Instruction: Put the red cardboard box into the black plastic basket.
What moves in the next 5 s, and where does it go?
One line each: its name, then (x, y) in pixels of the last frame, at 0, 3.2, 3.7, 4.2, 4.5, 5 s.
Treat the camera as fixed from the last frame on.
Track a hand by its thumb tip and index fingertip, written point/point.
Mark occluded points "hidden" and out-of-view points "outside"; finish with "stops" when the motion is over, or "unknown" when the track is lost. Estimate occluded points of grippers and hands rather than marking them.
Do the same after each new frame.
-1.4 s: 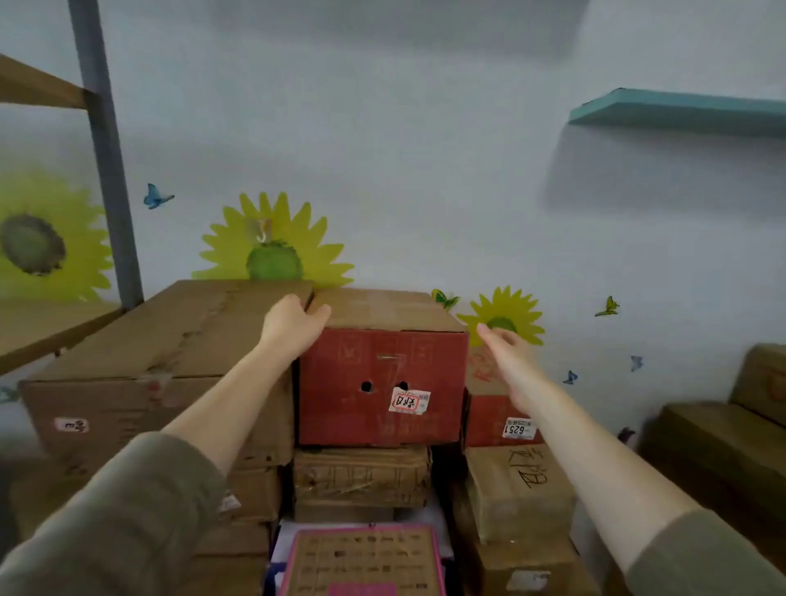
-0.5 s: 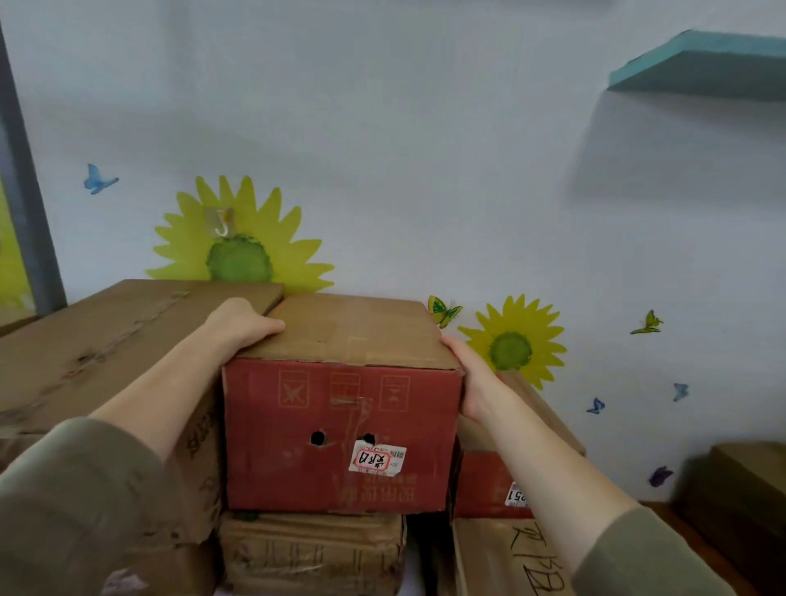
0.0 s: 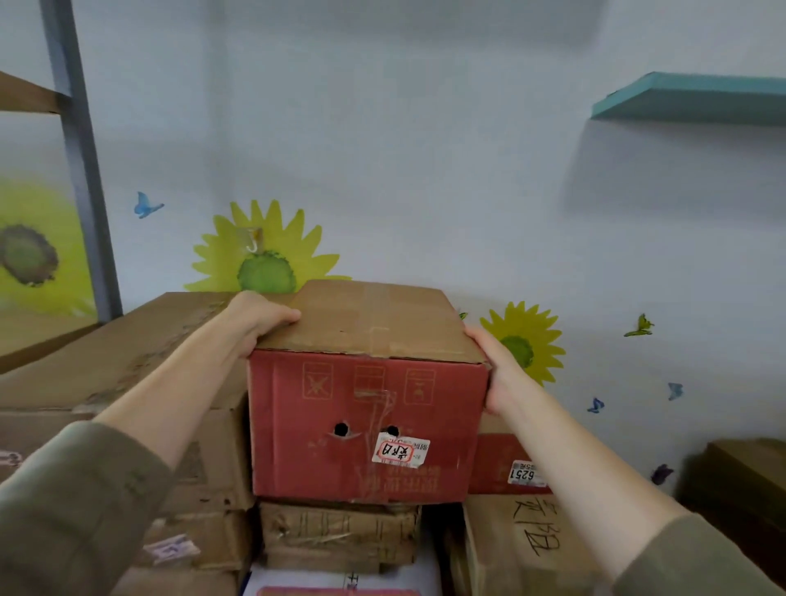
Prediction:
red cardboard box with brown top: (367, 391) hidden hidden hidden hidden outside

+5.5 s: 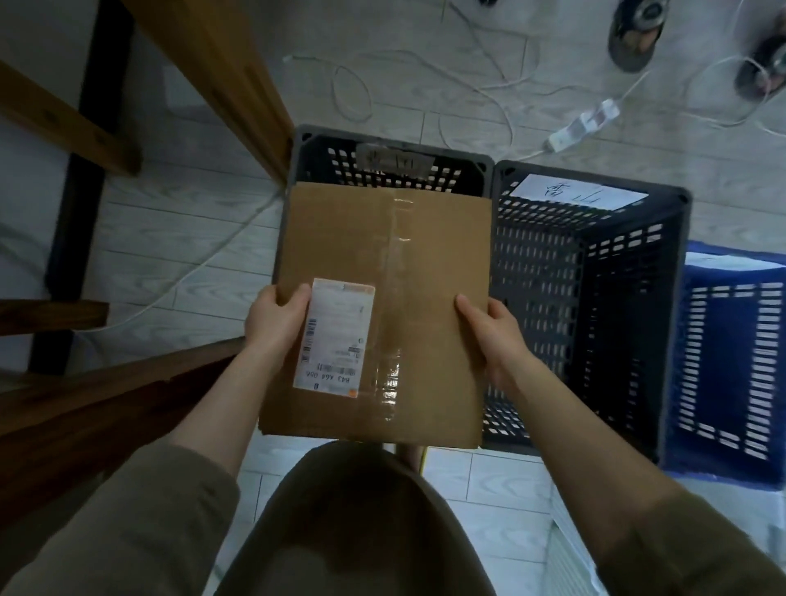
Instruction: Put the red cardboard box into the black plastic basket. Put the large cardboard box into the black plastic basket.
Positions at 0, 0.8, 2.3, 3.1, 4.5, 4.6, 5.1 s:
red cardboard box with brown top: (381, 315) (383, 262) (389, 247) (388, 244) hidden hidden hidden
left hand: (308, 281)/(281, 284) (338, 241)/(320, 239) (348, 238)/(323, 227) (380, 284)/(369, 248) unknown
right hand: (455, 296)/(464, 298) (431, 252)/(445, 255) (429, 247)/(451, 240) (395, 288)/(401, 252) unknown

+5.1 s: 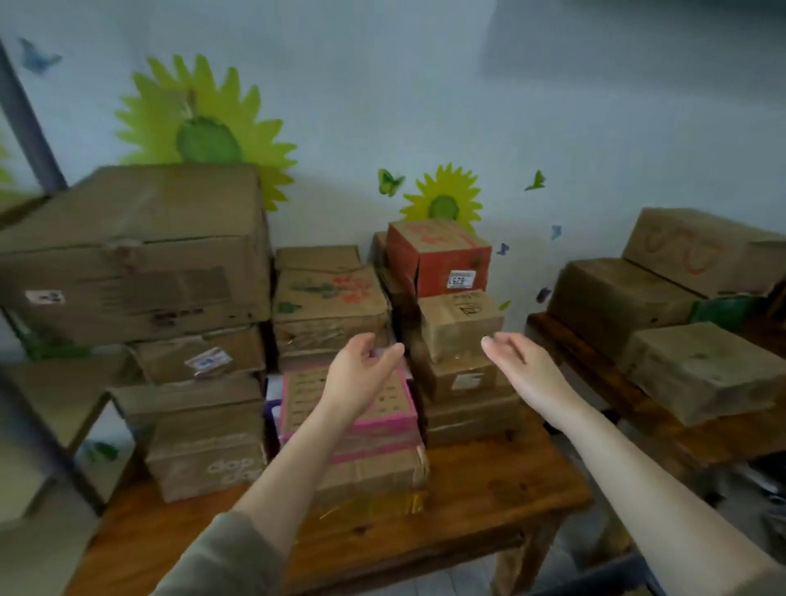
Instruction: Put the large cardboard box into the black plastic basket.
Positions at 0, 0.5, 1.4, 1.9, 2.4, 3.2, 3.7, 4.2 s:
large brown printed cardboard box: (141, 252) (141, 252) (164, 240) (185, 231) (212, 196) (315, 194) (329, 224) (336, 224)
left hand: (400, 342)/(370, 330) (252, 288)/(227, 269) (108, 221)/(42, 207) (87, 182)/(44, 172) (220, 114)/(197, 87) (351, 92)/(353, 122) (256, 249)/(266, 271) (271, 239)/(286, 294)
right hand: (482, 335)/(490, 330) (334, 283)/(348, 280) (240, 221)/(248, 208) (286, 228)/(287, 217) (333, 186)/(339, 189) (340, 122)/(326, 132) (353, 128)/(342, 145) (363, 133)/(352, 146)

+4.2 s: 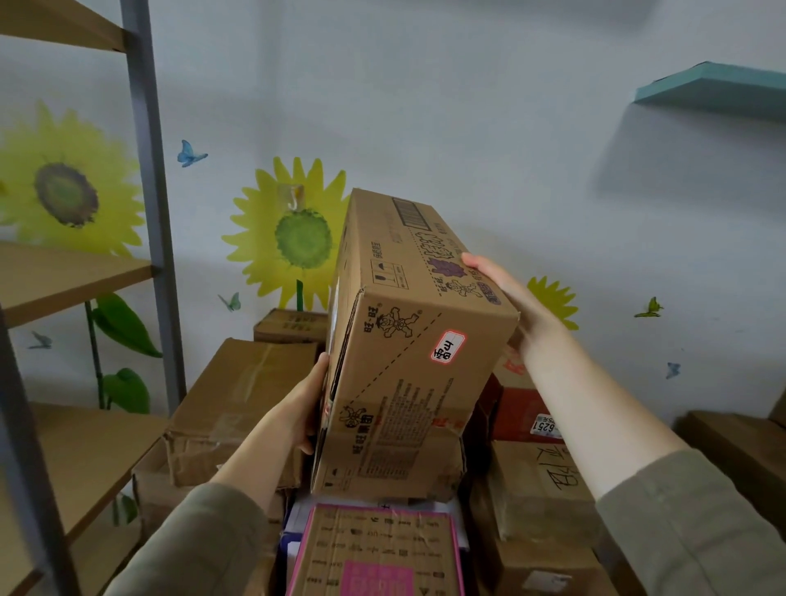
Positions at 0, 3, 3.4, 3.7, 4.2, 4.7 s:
left hand: (336, 350)/(339, 406) outside outside unknown

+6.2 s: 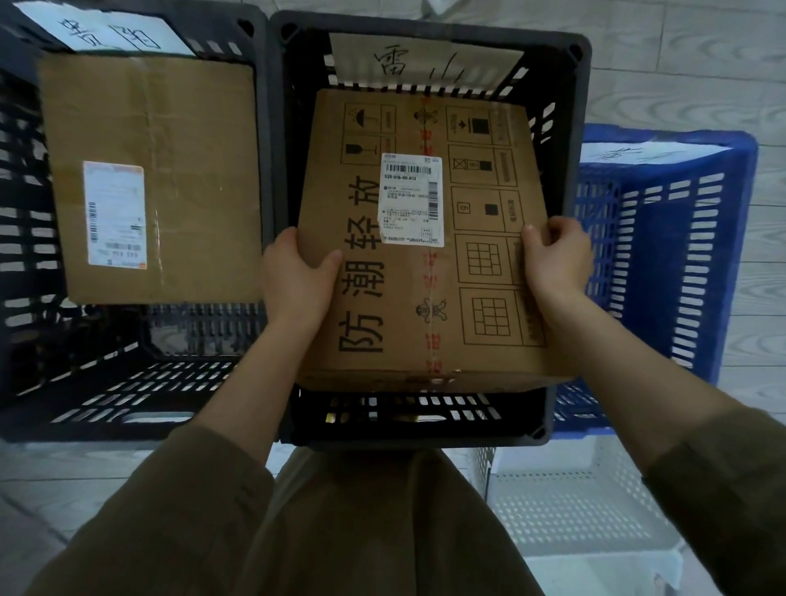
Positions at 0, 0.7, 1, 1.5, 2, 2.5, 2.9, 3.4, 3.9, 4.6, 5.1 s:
large brown printed cardboard box: (427, 240) (422, 250) (416, 258) (414, 257) (405, 252) (405, 252) (406, 234) (408, 237) (411, 233) (409, 232) (411, 258)
left hand: (335, 243)/(302, 225) (340, 264)/(326, 252) (359, 304)/(350, 293) (371, 307)/(338, 272) (387, 335)/(366, 281) (364, 318)/(330, 293) (377, 312)/(339, 276) (363, 269)/(322, 241) (368, 262)/(324, 236) (380, 312)/(373, 239) (384, 306)/(344, 261)
right hand: (534, 220)/(551, 215) (502, 233)/(508, 217) (496, 249)/(504, 230) (486, 265)/(494, 240) (473, 286)/(487, 258) (472, 324)/(491, 308) (475, 301)/(500, 282) (470, 273)/(500, 258) (473, 269)/(491, 260) (436, 299)/(449, 240) (422, 284)/(438, 234)

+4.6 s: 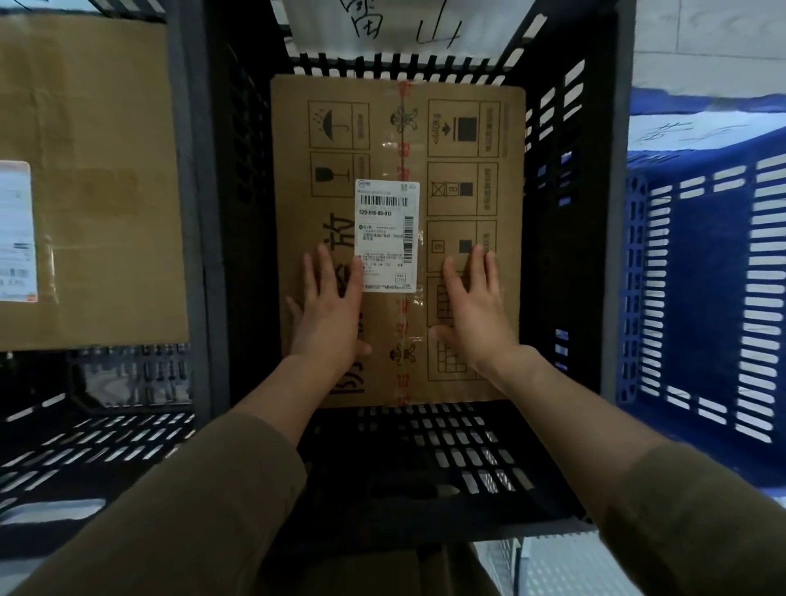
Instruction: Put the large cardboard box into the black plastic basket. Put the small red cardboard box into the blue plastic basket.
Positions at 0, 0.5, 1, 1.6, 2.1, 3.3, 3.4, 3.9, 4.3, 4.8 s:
large brown printed cardboard box: (399, 240) (402, 273) (402, 273) (402, 273) hidden hidden hidden hidden hidden hidden
left hand: (366, 344)/(352, 251) (358, 350)/(297, 279) unknown
right hand: (437, 325)/(451, 248) (418, 311)/(439, 231) unknown

